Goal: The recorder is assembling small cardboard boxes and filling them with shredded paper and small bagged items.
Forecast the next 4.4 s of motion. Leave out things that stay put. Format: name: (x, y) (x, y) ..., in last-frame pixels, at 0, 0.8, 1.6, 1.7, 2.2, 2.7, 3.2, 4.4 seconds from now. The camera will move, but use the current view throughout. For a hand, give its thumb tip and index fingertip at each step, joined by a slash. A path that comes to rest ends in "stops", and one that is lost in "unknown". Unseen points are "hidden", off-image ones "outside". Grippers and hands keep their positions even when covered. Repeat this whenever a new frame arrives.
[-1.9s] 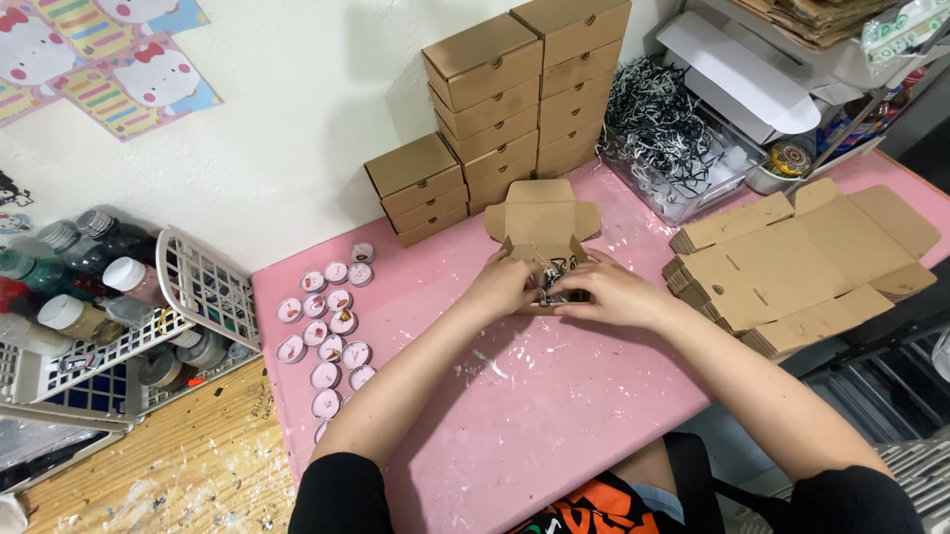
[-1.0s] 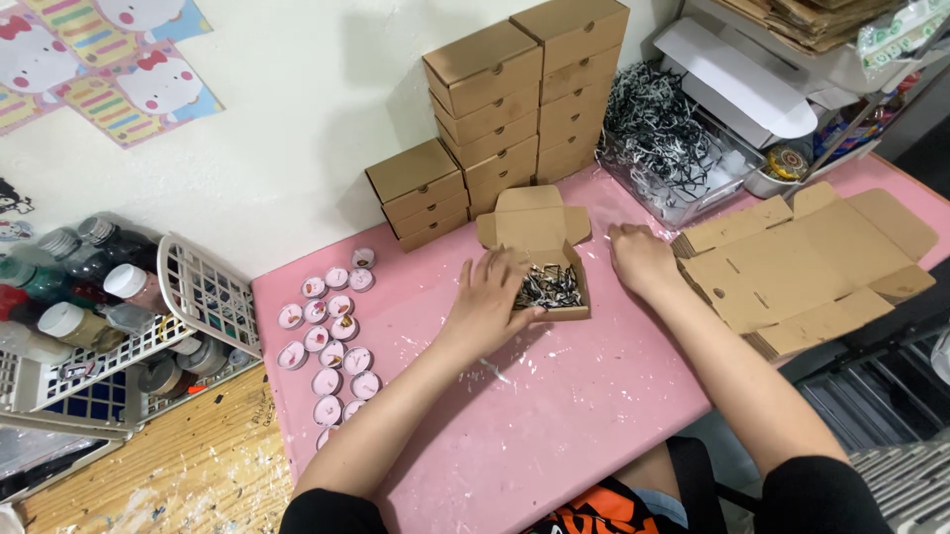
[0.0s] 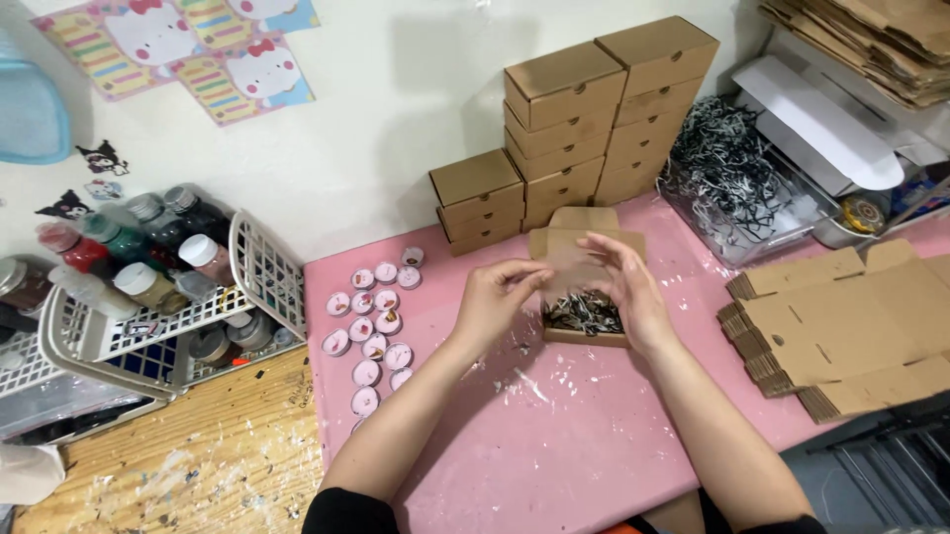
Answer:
small clear plastic bag: (574, 267) (560, 283) (547, 338) (540, 331) (502, 269) (416, 213) (419, 228) (492, 321)
pink tealight candle: (408, 277) (408, 277) (408, 277) (408, 277) (414, 286) (419, 294) (424, 303) (493, 289)
left hand: (548, 280)/(549, 270) (545, 292)/(546, 289) (530, 317)/(531, 305) (525, 308)/(522, 298) (479, 266)/(481, 264) (408, 229)/(401, 220) (411, 234)/(406, 227) (485, 306)/(484, 296)
right hand: (621, 252)/(591, 240) (584, 297)/(589, 286) (560, 325)/(557, 308) (559, 326)/(550, 297) (548, 331)/(538, 325) (422, 317)/(424, 277) (432, 322)/(435, 301) (512, 292)/(486, 271)

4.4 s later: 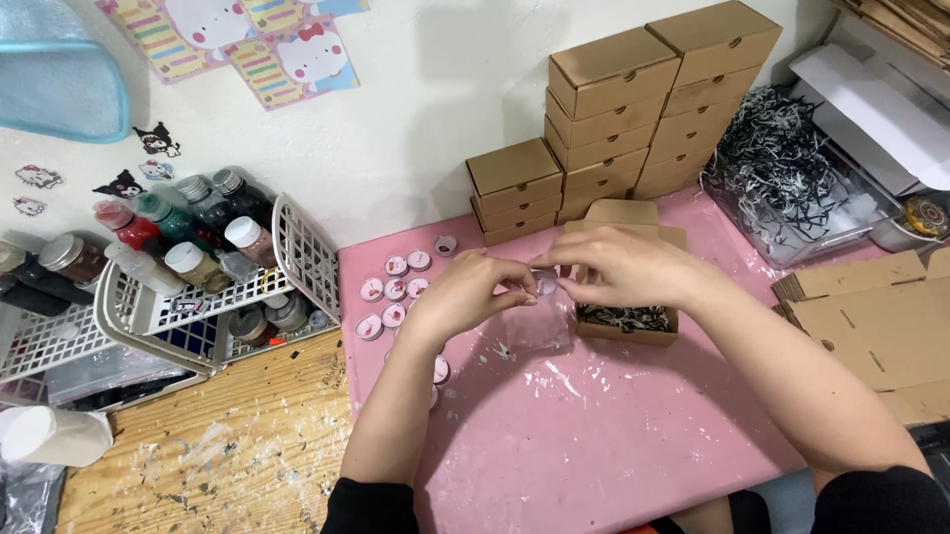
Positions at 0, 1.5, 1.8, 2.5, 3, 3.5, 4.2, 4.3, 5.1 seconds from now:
small brown cardboard box: (626, 297) (626, 297) (637, 280) (638, 281) (640, 273) (636, 295) (631, 287) stops
clump of black and white shredded paper: (625, 316) (625, 316) (625, 316) (625, 316) (639, 301) (635, 299) (631, 290) (635, 294) hidden
small clear plastic bag: (537, 316) (632, 265) (629, 298) (632, 305) (633, 308) (630, 306) (626, 298) hidden hidden
pink tealight candle: (545, 283) (672, 272) (658, 299) (653, 300) (654, 303) (650, 300) (645, 287) hidden hidden
left hand: (532, 301)/(531, 290) (596, 280)/(577, 244) (610, 351)/(581, 251) (613, 346)/(591, 267) (610, 349)/(594, 265) (611, 337)/(565, 252) (606, 321)/(573, 255) (607, 321)/(573, 256) (600, 300)/(586, 267)
right hand: (561, 288)/(534, 265) (687, 273)/(694, 239) (666, 297)/(670, 269) (681, 288)/(670, 280) (691, 284)/(685, 276) (682, 290)/(684, 286) (636, 323)/(680, 256) (639, 322)/(677, 261) (648, 308)/(659, 276)

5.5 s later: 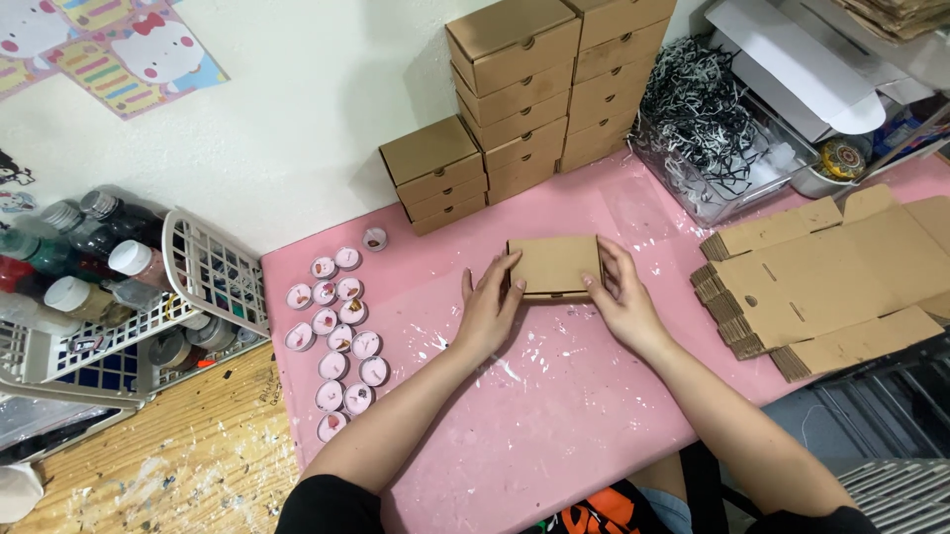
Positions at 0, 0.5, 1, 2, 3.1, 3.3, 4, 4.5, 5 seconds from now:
small brown cardboard box: (555, 267) (543, 257) (412, 138) (422, 133) stops
stack of clear plastic bags: hidden hidden hidden hidden (766, 148) (781, 142) (785, 157) (705, 198) (666, 228)
left hand: (521, 284)/(515, 254) (529, 299)/(486, 227) (412, 178)/(350, 135) (685, 205)/(690, 189) (683, 124)/(682, 104) (691, 129)/(682, 109) (639, 113)/(645, 121) (644, 261)/(642, 232) (659, 271)/(666, 236)
right hand: (586, 278)/(598, 238) (586, 266)/(590, 236) (443, 197)/(429, 141) (751, 175)/(746, 173) (732, 185)/(736, 166) (746, 166)/(742, 155) (727, 166)/(728, 134) (684, 210)/(680, 194) (755, 275)/(749, 270)

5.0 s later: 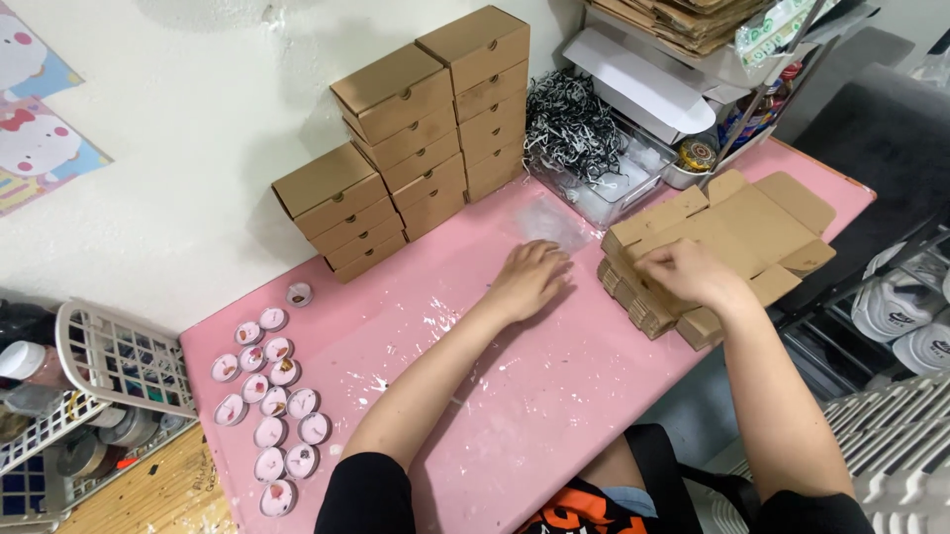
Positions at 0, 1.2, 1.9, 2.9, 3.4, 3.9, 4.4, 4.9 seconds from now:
small brown cardboard box: (720, 242) (450, 272) (486, 321) (472, 274) (479, 298) (479, 292) (457, 293) (469, 298)
left hand: (565, 281)/(565, 249) (416, 339)/(371, 273) (426, 399)/(427, 272) (462, 330)/(418, 289) (462, 342)/(452, 307) (456, 337)/(430, 300) (442, 333)/(417, 292) (494, 238)/(498, 219)
right hand: (645, 268)/(642, 265) (566, 312)/(549, 255) (534, 346)/(541, 282) (505, 332)/(528, 271) (506, 333)/(510, 291) (511, 325)/(533, 285) (507, 325)/(503, 294) (548, 147)/(538, 97)

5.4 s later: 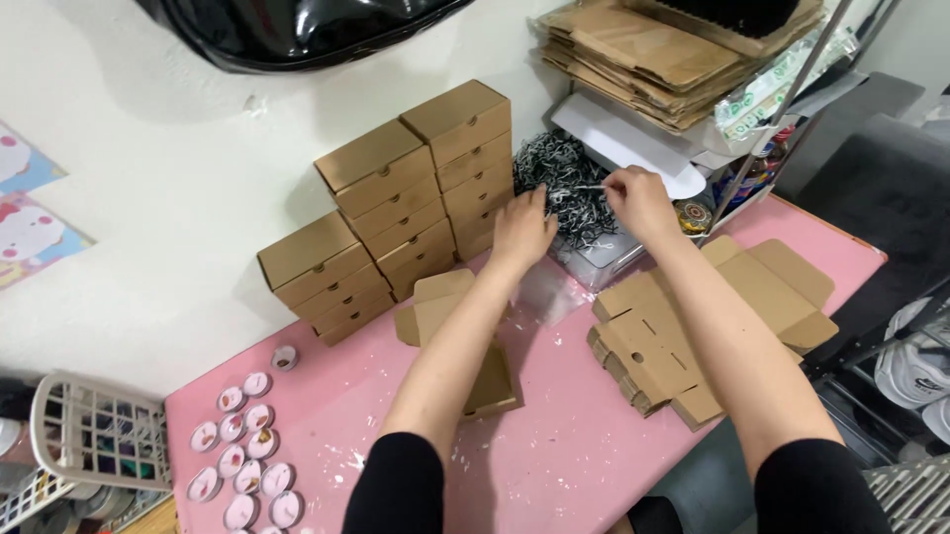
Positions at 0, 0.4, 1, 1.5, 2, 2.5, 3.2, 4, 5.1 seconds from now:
small brown cardboard box: (478, 363) (478, 363) (478, 363) (478, 363) (478, 363) (443, 368) (448, 360) (436, 381) (430, 377)
clump of black and white shredded paper: hidden (595, 194) (604, 183) (539, 147) (444, 276) (458, 373) (464, 375) (453, 394) (433, 404)
small clear plastic bag: hidden hidden hidden hidden hidden hidden (528, 287) (488, 300) (420, 373)
left hand: (554, 217)/(540, 182) (577, 199)/(582, 186) (592, 181)/(602, 167) (527, 140)/(537, 126) (429, 260)/(444, 252) (428, 385)/(438, 355) (474, 435)/(472, 393) (446, 400)/(427, 347) (404, 369)/(398, 346)
right hand: (608, 191)/(607, 185) (591, 206)/(598, 168) (576, 202)/(576, 186) (567, 225)/(566, 182) (580, 236)/(557, 211) (480, 381)/(472, 342) (532, 326)/(543, 305) (506, 300)/(502, 296) (431, 390)/(443, 331)

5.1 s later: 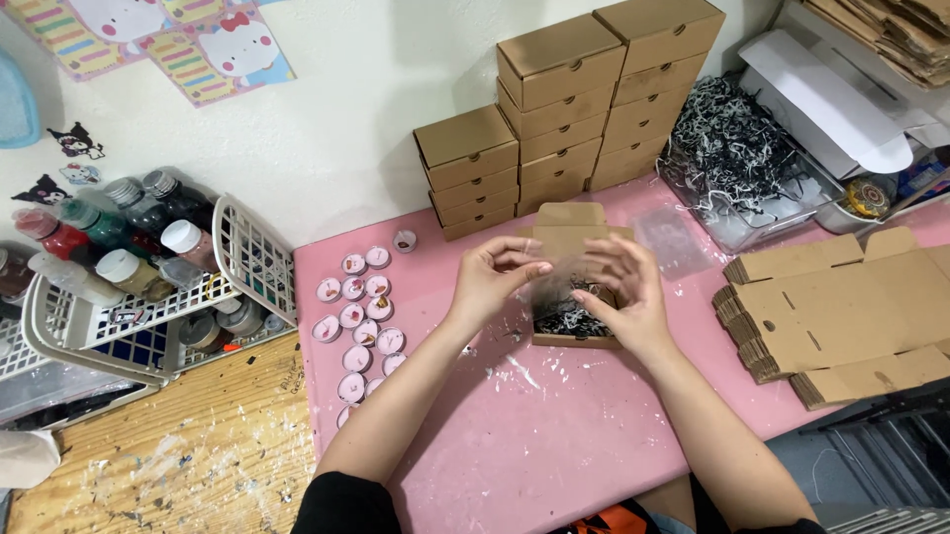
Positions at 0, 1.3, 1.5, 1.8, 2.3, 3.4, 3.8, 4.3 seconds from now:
small clear plastic bag: (564, 276) (560, 316) (536, 284) (520, 277) (442, 216) (477, 272) (479, 287) (522, 232)
pink tealight candle: hidden hidden hidden hidden hidden (476, 247) (481, 297) (537, 251)
left hand: (544, 269)/(538, 247) (541, 311)/(536, 300) (507, 281)/(501, 275) (493, 263)/(485, 262) (420, 229)/(412, 226) (464, 278)/(458, 267) (476, 274)/(466, 258) (492, 231)/(481, 229)
right hand: (578, 293)/(608, 238) (567, 320)/(562, 278) (565, 319)/(563, 313) (557, 315)/(552, 304) (451, 384)/(455, 352) (500, 260)/(462, 233) (508, 264)/(483, 237) (560, 257)/(554, 244)

